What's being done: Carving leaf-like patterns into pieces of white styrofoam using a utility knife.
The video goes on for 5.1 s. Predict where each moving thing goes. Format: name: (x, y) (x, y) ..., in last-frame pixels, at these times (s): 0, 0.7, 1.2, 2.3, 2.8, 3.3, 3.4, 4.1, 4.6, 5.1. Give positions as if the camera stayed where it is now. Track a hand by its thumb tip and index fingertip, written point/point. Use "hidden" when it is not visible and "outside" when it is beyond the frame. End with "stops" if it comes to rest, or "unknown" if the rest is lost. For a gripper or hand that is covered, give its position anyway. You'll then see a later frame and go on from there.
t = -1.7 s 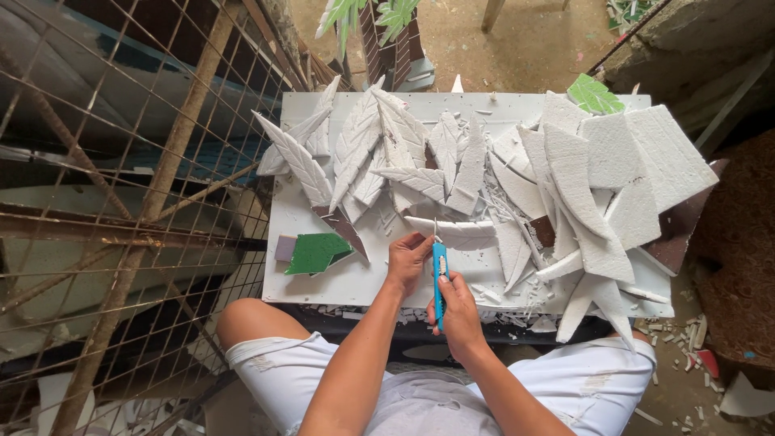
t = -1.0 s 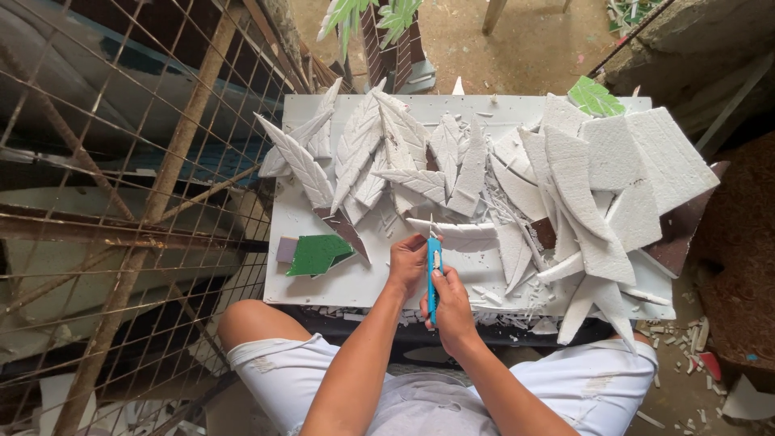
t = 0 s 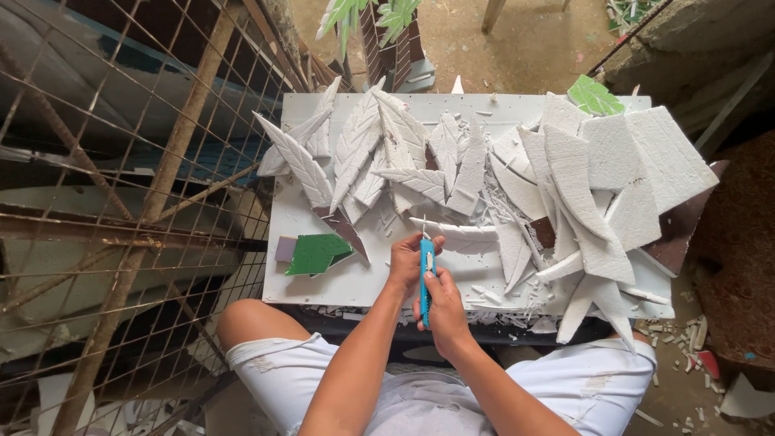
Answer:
blue utility knife: (426, 275) (426, 275) (422, 268) (518, 217) (481, 239) (480, 239) (488, 235) (510, 250) (450, 262) (447, 265)
carved white styrofoam leaf: (455, 234) (459, 235) (459, 238) (454, 234) (437, 217) (444, 214) (453, 219) (455, 215) (463, 219) (464, 223)
left hand: (443, 239)/(429, 252) (442, 232)/(435, 239) (442, 235)/(436, 240) (433, 229)/(433, 228) (446, 237)/(441, 230) (452, 242)/(446, 231) (448, 243)/(443, 234) (437, 235)/(433, 230) (439, 228)/(434, 222) (438, 231)/(438, 226)
right hand: (427, 272)/(419, 278) (428, 275)/(419, 275) (424, 265)/(416, 266) (489, 237)/(503, 240) (452, 251)/(466, 257) (453, 250)/(468, 258) (458, 242)/(473, 252) (511, 244)/(501, 252) (454, 272)/(445, 264) (449, 273)/(443, 270)

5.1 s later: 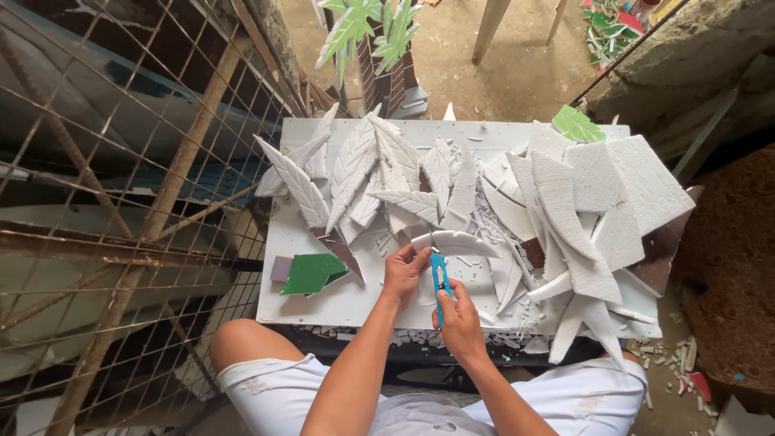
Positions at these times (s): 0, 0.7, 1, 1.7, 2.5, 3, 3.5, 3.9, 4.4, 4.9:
blue utility knife: (440, 282) (436, 280) (433, 280) (429, 283) (478, 262) (491, 244) (504, 256) (451, 290) (447, 292) (443, 271)
carved white styrofoam leaf: (455, 242) (455, 244) (454, 244) (455, 246) (447, 245) (443, 250) (444, 246) (442, 250) (442, 249) (441, 228)
right hand: (441, 290)/(435, 287) (438, 289)/(430, 286) (434, 287)/(427, 284) (430, 291)/(422, 287) (468, 277)/(467, 273) (482, 255)/(487, 251) (504, 267)/(503, 262) (452, 301)/(447, 297) (450, 299)/(442, 298) (444, 275)/(436, 272)

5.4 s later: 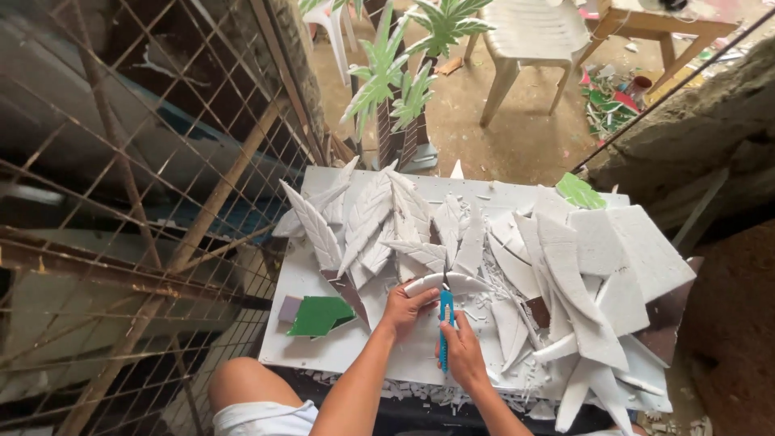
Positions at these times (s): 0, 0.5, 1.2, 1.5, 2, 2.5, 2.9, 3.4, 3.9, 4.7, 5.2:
blue utility knife: (446, 317) (448, 319) (447, 324) (447, 323) (444, 321) (444, 324) (441, 323) (441, 326) (438, 324) (486, 282) (491, 275)
carved white styrofoam leaf: (448, 282) (447, 281) (448, 284) (447, 283) (449, 284) (449, 284) (450, 285) (449, 287) (449, 286) (443, 296) (448, 301)
left hand: (437, 292)/(433, 283) (436, 288)/(435, 281) (444, 287)/(438, 279) (443, 287)/(438, 280) (445, 288)/(438, 283) (443, 290)/(437, 284) (438, 291)/(439, 286) (445, 291)/(439, 286) (448, 293)/(441, 288) (414, 269)/(432, 282) (447, 302)/(442, 288)
right hand: (443, 321)/(440, 325) (449, 314)/(442, 323) (451, 318)/(440, 323) (450, 316)/(438, 321) (448, 313)/(437, 320) (447, 317)/(437, 324) (443, 317)/(434, 327) (442, 319)/(432, 326) (440, 318)/(430, 324) (476, 306)/(484, 295) (476, 293)/(488, 281)

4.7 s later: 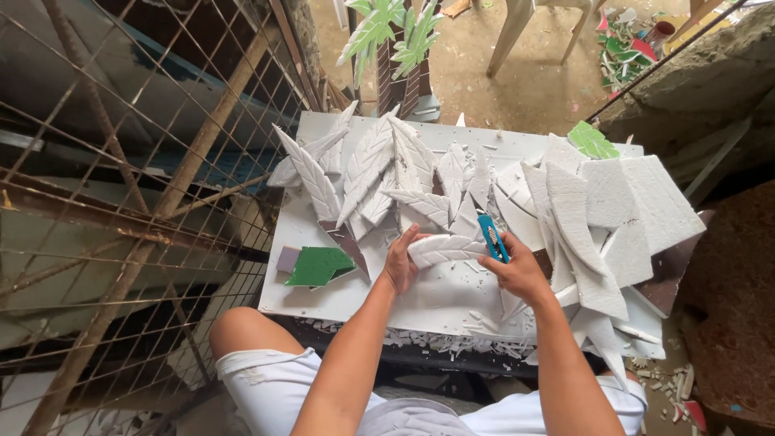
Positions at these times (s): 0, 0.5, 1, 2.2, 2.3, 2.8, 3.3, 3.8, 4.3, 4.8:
blue utility knife: (490, 235) (496, 228) (468, 263) (459, 269) (460, 269) (460, 269) (460, 269) (460, 273) stops
left hand: (417, 222)/(434, 236) (450, 256)/(444, 242) (444, 250)/(436, 238) (431, 249)/(421, 246) (430, 248)/(421, 246) (429, 248)/(422, 248) (431, 251)/(423, 252) stops
right hand: (479, 260)/(488, 248) (480, 246)/(493, 235) (470, 267)/(466, 265) (463, 272)/(460, 264) (464, 271)/(461, 264) (464, 269)/(457, 263) (464, 269)/(457, 263) (463, 274)/(457, 265) (463, 272)/(455, 263) (461, 278)/(454, 270)

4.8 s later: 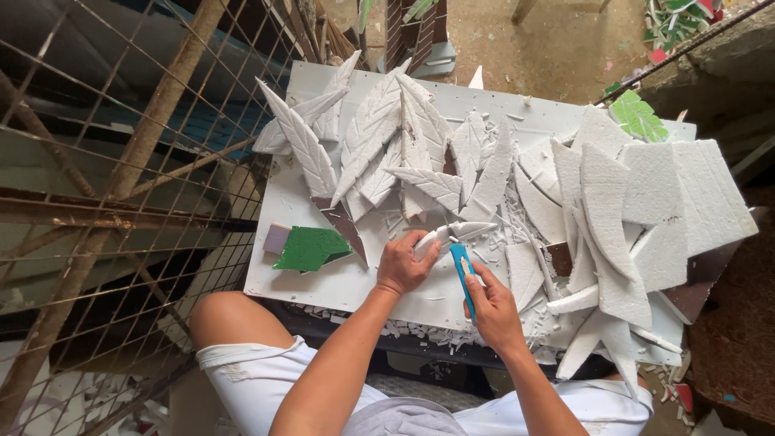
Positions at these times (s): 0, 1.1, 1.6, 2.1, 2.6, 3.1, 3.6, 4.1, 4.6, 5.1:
blue utility knife: (464, 274) (467, 284) (515, 214) (496, 241) (479, 267) (473, 265) (472, 267) (470, 263) (473, 269) (474, 269)
carved white styrofoam leaf: (449, 234) (450, 236) (452, 246) (437, 250) stops
right hand: (470, 277)/(462, 265) (473, 290)/(465, 276) (484, 226)/(508, 222) (497, 243)/(496, 240) (483, 272)/(479, 261) (478, 268)/(472, 257) stops

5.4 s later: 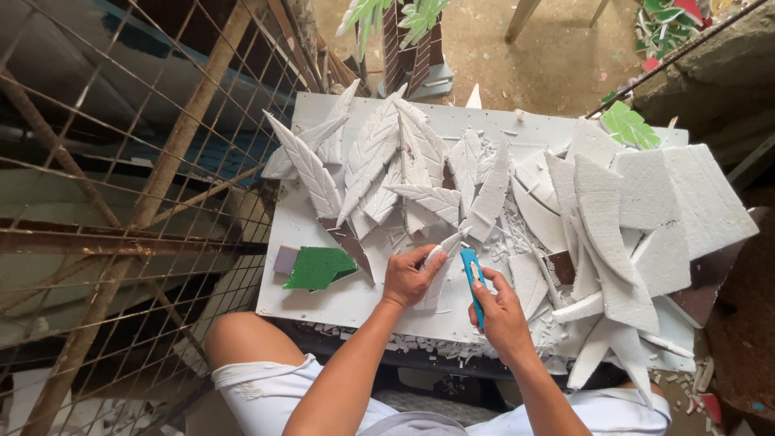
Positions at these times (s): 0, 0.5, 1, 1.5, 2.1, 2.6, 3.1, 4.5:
blue utility knife: (473, 279) (473, 280) (468, 277) (465, 284) (493, 239) (475, 226) (477, 228) (476, 273)
carved white styrofoam leaf: (438, 263) (439, 262) (438, 262) (438, 261) (439, 269) (435, 282) stops
right hand: (475, 281)/(469, 273) (473, 283)/(468, 275) (468, 282)/(466, 271) (466, 295)/(462, 283) (471, 253)/(484, 251) (451, 244)/(469, 238) (452, 243)/(469, 240) (477, 283)/(473, 267)

